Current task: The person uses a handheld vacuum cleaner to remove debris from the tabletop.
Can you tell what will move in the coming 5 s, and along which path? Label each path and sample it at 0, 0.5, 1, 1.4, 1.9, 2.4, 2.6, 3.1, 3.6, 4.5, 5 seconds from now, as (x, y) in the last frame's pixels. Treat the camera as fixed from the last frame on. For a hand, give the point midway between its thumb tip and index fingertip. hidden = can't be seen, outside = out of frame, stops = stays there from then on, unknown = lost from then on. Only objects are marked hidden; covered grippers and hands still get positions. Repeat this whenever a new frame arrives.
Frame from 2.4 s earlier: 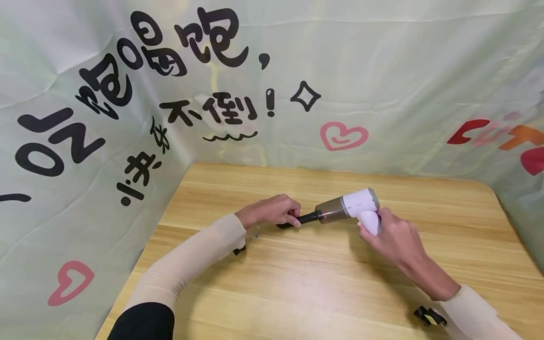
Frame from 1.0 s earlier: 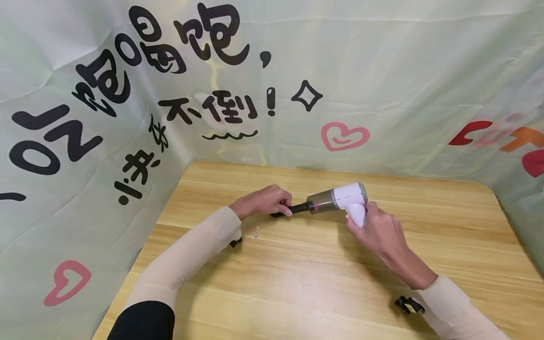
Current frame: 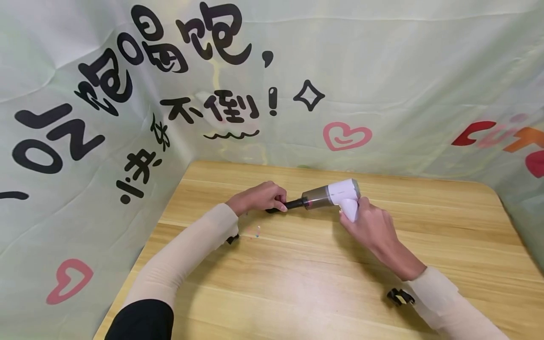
white handheld vacuum cleaner with black nozzle: (331, 194) (327, 186) (325, 183) (322, 181) (316, 178) (310, 176) (309, 176) (310, 179) (311, 183) (313, 189) (316, 189)
left hand: (289, 209) (288, 204) (286, 200) (284, 197) (279, 195) (274, 194) (273, 195) (273, 198) (274, 203) (275, 212) (278, 214)
right hand: (357, 213) (353, 204) (350, 200) (348, 197) (340, 194) (334, 192) (334, 192) (335, 194) (337, 199) (341, 203) (345, 205)

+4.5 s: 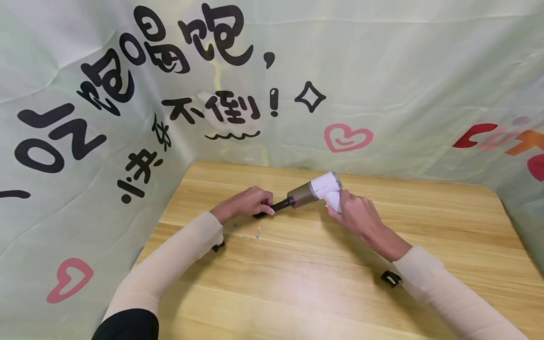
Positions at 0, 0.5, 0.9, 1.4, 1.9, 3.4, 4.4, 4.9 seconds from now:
white handheld vacuum cleaner with black nozzle: (314, 190) (316, 190) (321, 193) (324, 196) (323, 201) (314, 213) (307, 206) (306, 200)
left hand: (276, 212) (279, 215) (282, 217) (283, 219) (281, 224) (271, 234) (268, 229) (269, 224)
right hand: (341, 204) (346, 207) (351, 210) (353, 213) (352, 217) (341, 230) (337, 221) (338, 214)

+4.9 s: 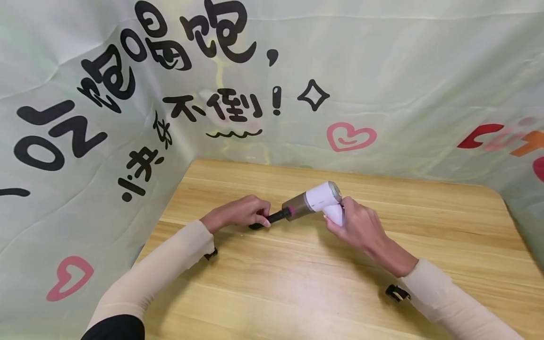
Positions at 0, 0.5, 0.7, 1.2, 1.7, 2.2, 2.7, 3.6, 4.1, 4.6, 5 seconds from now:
white handheld vacuum cleaner with black nozzle: (309, 200) (306, 196) (304, 194) (302, 191) (300, 186) (295, 184) (288, 185) (287, 191) (293, 195) (302, 201) (309, 206)
left hand: (271, 224) (269, 219) (267, 217) (267, 214) (266, 208) (260, 205) (254, 209) (254, 222) (259, 227) (265, 231) (269, 232)
right hand: (340, 215) (337, 210) (334, 208) (333, 204) (330, 200) (322, 197) (315, 198) (318, 203) (323, 206) (333, 215) (338, 219)

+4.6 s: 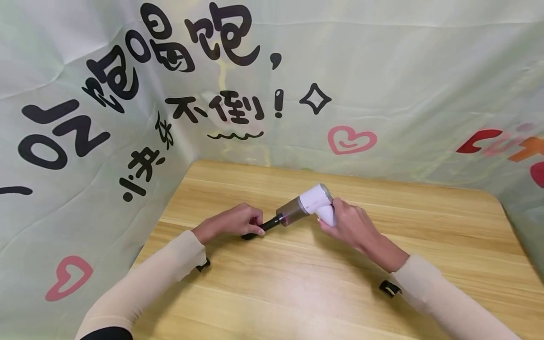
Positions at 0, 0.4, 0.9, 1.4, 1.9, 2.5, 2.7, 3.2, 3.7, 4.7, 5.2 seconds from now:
white handheld vacuum cleaner with black nozzle: (303, 203) (310, 208) (311, 209) (313, 209) (319, 207) (333, 203) (337, 202) (344, 198) (350, 197) (354, 200) (354, 200)
left hand: (265, 232) (269, 233) (270, 234) (270, 231) (273, 222) (285, 209) (289, 204) (297, 194) (306, 192) (311, 195) (311, 195)
right hand: (333, 217) (339, 222) (341, 223) (339, 225) (343, 229) (352, 229) (355, 228) (361, 224) (368, 222) stops

